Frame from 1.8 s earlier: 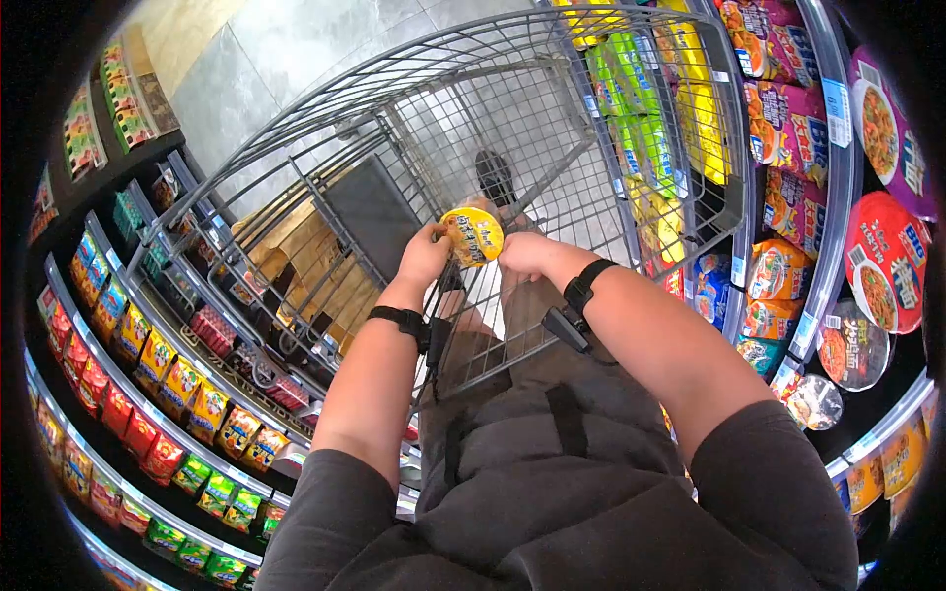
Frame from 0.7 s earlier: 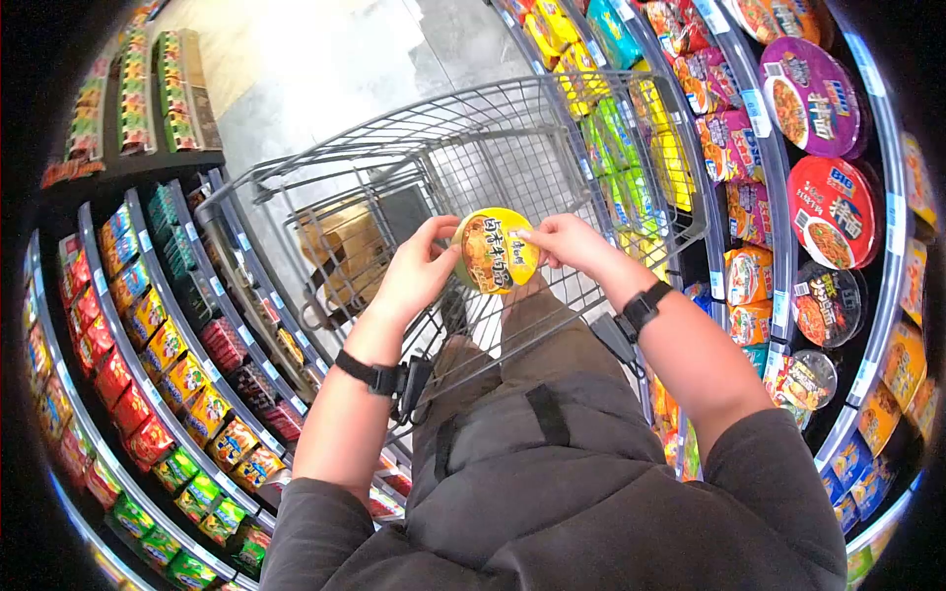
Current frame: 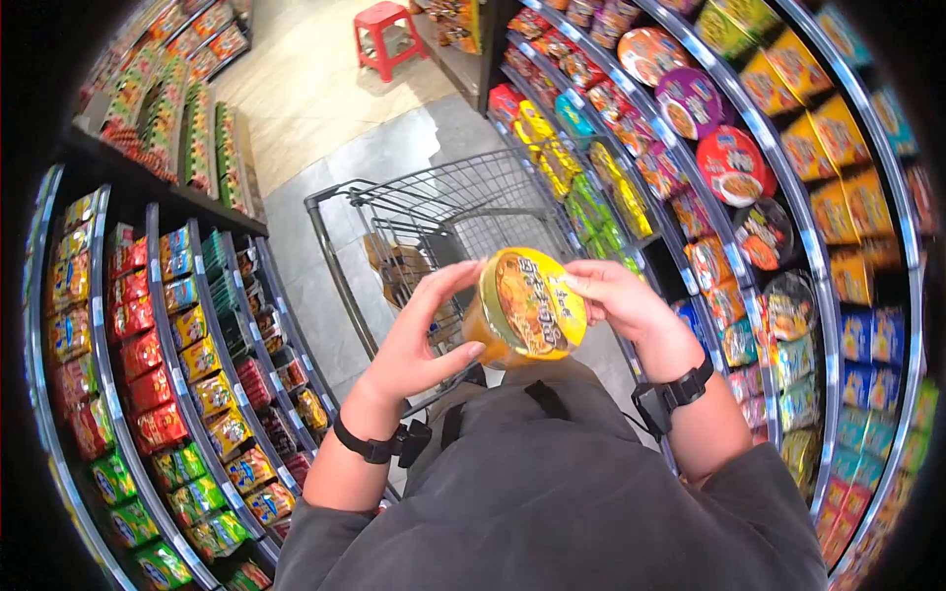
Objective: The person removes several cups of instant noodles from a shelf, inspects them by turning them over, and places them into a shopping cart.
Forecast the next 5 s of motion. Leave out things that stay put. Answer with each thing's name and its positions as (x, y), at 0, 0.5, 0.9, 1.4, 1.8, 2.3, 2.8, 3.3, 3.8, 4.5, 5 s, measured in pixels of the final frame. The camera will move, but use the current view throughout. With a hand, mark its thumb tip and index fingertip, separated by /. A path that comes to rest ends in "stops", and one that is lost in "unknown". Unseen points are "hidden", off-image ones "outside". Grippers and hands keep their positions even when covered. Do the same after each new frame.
yellow instant noodle cup: (525, 307) (608, 347) (704, 393) (783, 428) (800, 429) (858, 354) (887, 295) (877, 286) (874, 284) (881, 275) (881, 275)
left hand: (482, 349)/(473, 266) (608, 383)/(590, 253) (715, 387)/(710, 337) (789, 419)/(791, 386) (787, 452)/(801, 405) (836, 390)/(862, 335) (876, 321)/(888, 270) (873, 298)/(879, 246) (872, 287)/(882, 249) (899, 346)/(914, 345) unknown
right hand: (566, 274)/(550, 282) (687, 362)/(648, 376) (733, 439)/(713, 407) (786, 482)/(788, 440) (798, 484)/(804, 444) (849, 438)/(862, 394) (888, 378)/(893, 336) (886, 350)/(890, 317) (879, 342)/(883, 311) (868, 396)/(865, 356) (823, 489)/(828, 454)

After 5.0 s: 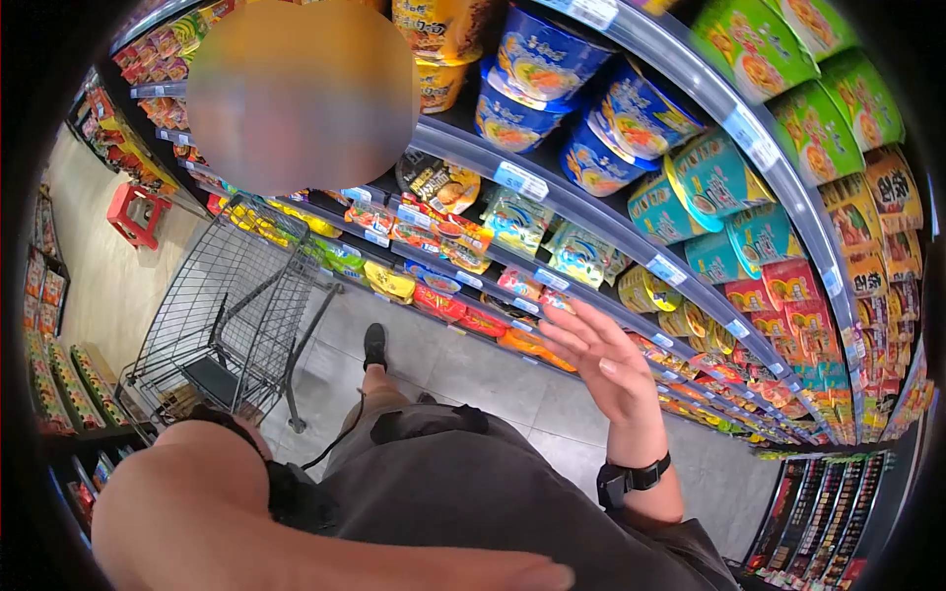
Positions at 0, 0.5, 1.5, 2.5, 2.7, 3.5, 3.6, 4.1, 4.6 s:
gray wire shopping cart: (236, 325) (236, 325) (236, 325) (230, 325) (235, 328) (265, 344) (268, 348) (291, 356) (290, 364)
right hand: (605, 365)/(573, 301) (595, 414)/(550, 347) (268, 420)/(252, 352) (412, 512)/(409, 458) (499, 529)/(494, 481) (665, 522)/(653, 493) (663, 514)/(651, 486) (629, 486)/(612, 458) (590, 468)/(571, 442)

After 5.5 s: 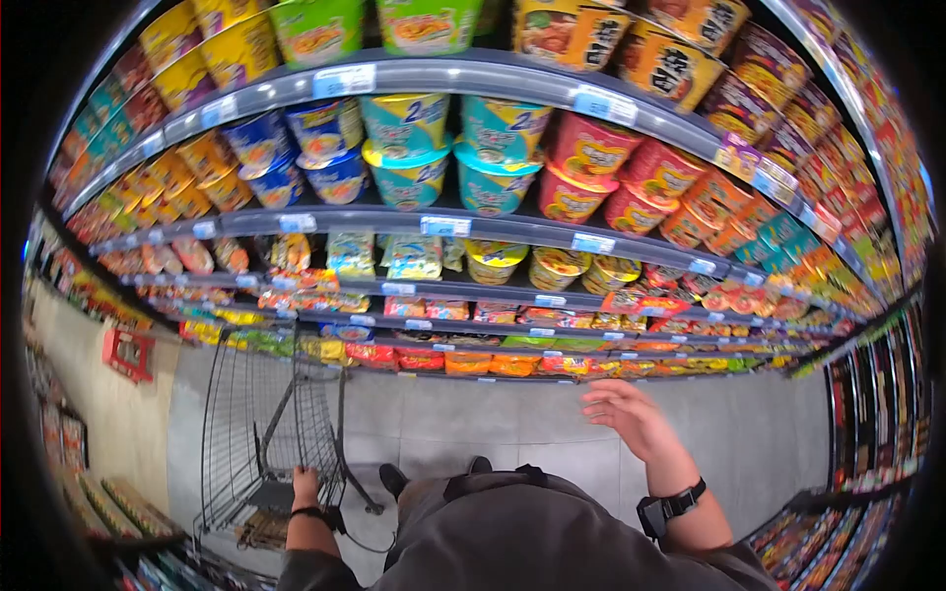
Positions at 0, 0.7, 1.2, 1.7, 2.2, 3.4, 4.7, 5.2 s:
gray wire shopping cart: (269, 436) (274, 450) (267, 454) (291, 452) (300, 450) (288, 444) (290, 439) (286, 453)
left hand: (312, 468)/(307, 466) (324, 464)/(322, 462) (316, 477)/(316, 478) (354, 479)/(355, 481) (360, 477)/(361, 484) (341, 497)/(342, 499) (342, 489)/(332, 485) (322, 427)/(308, 410)
right hand: (616, 400)/(592, 386) (607, 377)/(585, 364) (548, 396)/(527, 383) (539, 377)/(517, 368) (559, 382)/(539, 375) (504, 395)/(486, 387) (601, 401)/(584, 388) (606, 367)/(585, 354)

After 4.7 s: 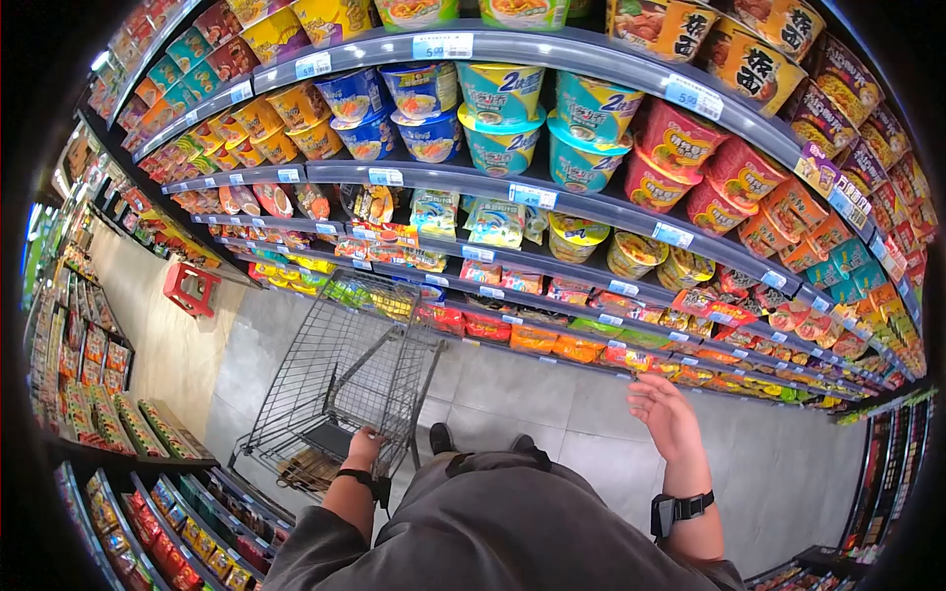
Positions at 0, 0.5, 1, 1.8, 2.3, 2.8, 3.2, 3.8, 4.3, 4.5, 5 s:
teal and yellow noodle cup: (501, 95) (501, 95) (501, 95) (493, 115) (500, 105) (511, 191) (490, 319) (345, 451) (281, 509) (284, 500) (283, 437)
gray wire shopping cart: (343, 384) (332, 406) stops
left hand: (384, 439)/(376, 434) (380, 374)/(369, 356) (419, 191)/(418, 163) (459, 117)/(454, 82) (451, 133)/(444, 90) (467, 236)/(445, 170) (457, 379)/(442, 322) (330, 503)/(307, 465) (282, 549)/(261, 523) (280, 535)/(265, 511) (274, 462)/(274, 453)
right hand: (657, 392)/(643, 376) (668, 358)/(650, 342) (623, 246)/(601, 216) (529, 134)/(518, 98) (551, 148)/(531, 116) (605, 240)/(577, 187) (566, 346)/(533, 296) (411, 453)/(376, 431) (315, 504)/(297, 489) (313, 497)/(298, 484) (294, 430)/(296, 421)

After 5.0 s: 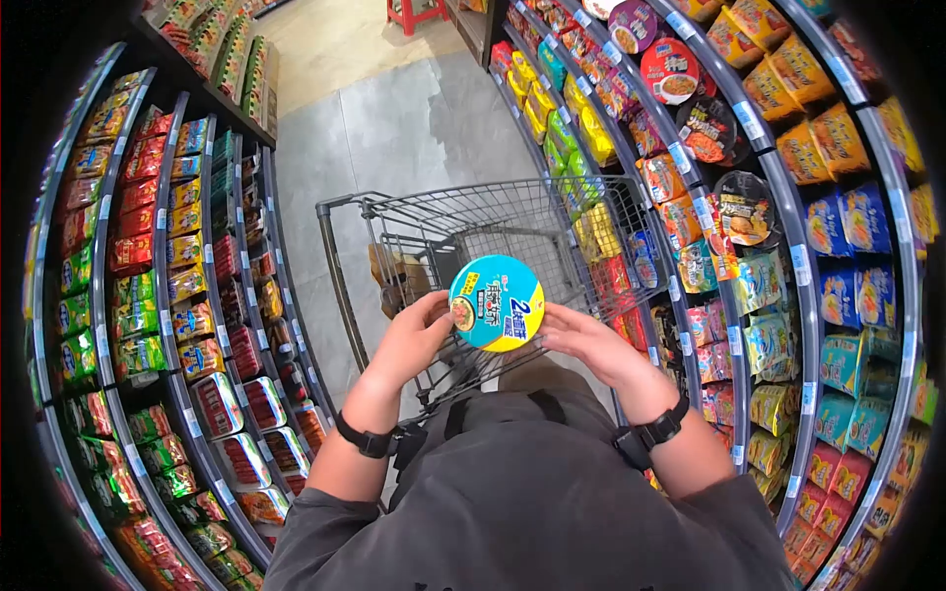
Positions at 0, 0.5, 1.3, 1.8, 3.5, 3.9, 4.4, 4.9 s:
left hand: (453, 315)/(452, 295) (474, 311)/(471, 310) (490, 325)/(480, 323) (481, 293)/(481, 291) unknown
right hand: (548, 337)/(533, 307) (514, 317)/(509, 319) (506, 330)/(506, 335) (536, 292)/(532, 299) (666, 475)/(660, 465) (667, 517)/(663, 507) (672, 531)/(669, 522) (703, 533)/(701, 522)

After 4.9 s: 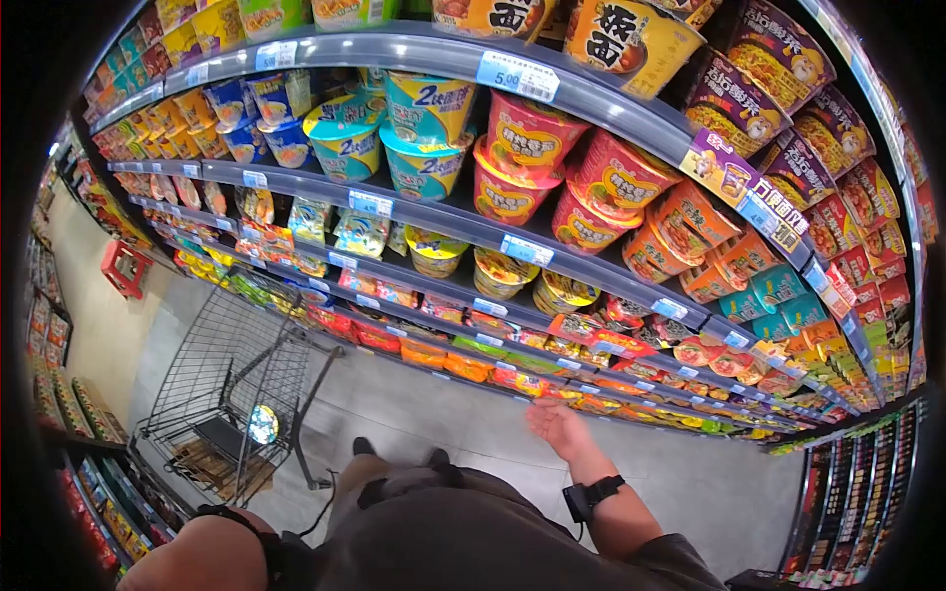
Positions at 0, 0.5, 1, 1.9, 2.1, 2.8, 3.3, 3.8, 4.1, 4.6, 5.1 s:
teal and yellow noodle cup: (429, 109) (429, 109) (429, 109) (408, 108) (405, 123) (397, 365) (267, 423) (174, 463) (163, 473) (175, 447) (233, 430)
right hand: (546, 403)/(532, 398) (521, 318)/(505, 293) (463, 186)/(462, 134) (436, 192)/(426, 144) (446, 235)/(431, 181) (478, 438)/(465, 365) (339, 466)/(319, 411) (200, 481)/(200, 452) (178, 481)/(185, 463) (185, 442)/(191, 436) (234, 420)/(237, 424)

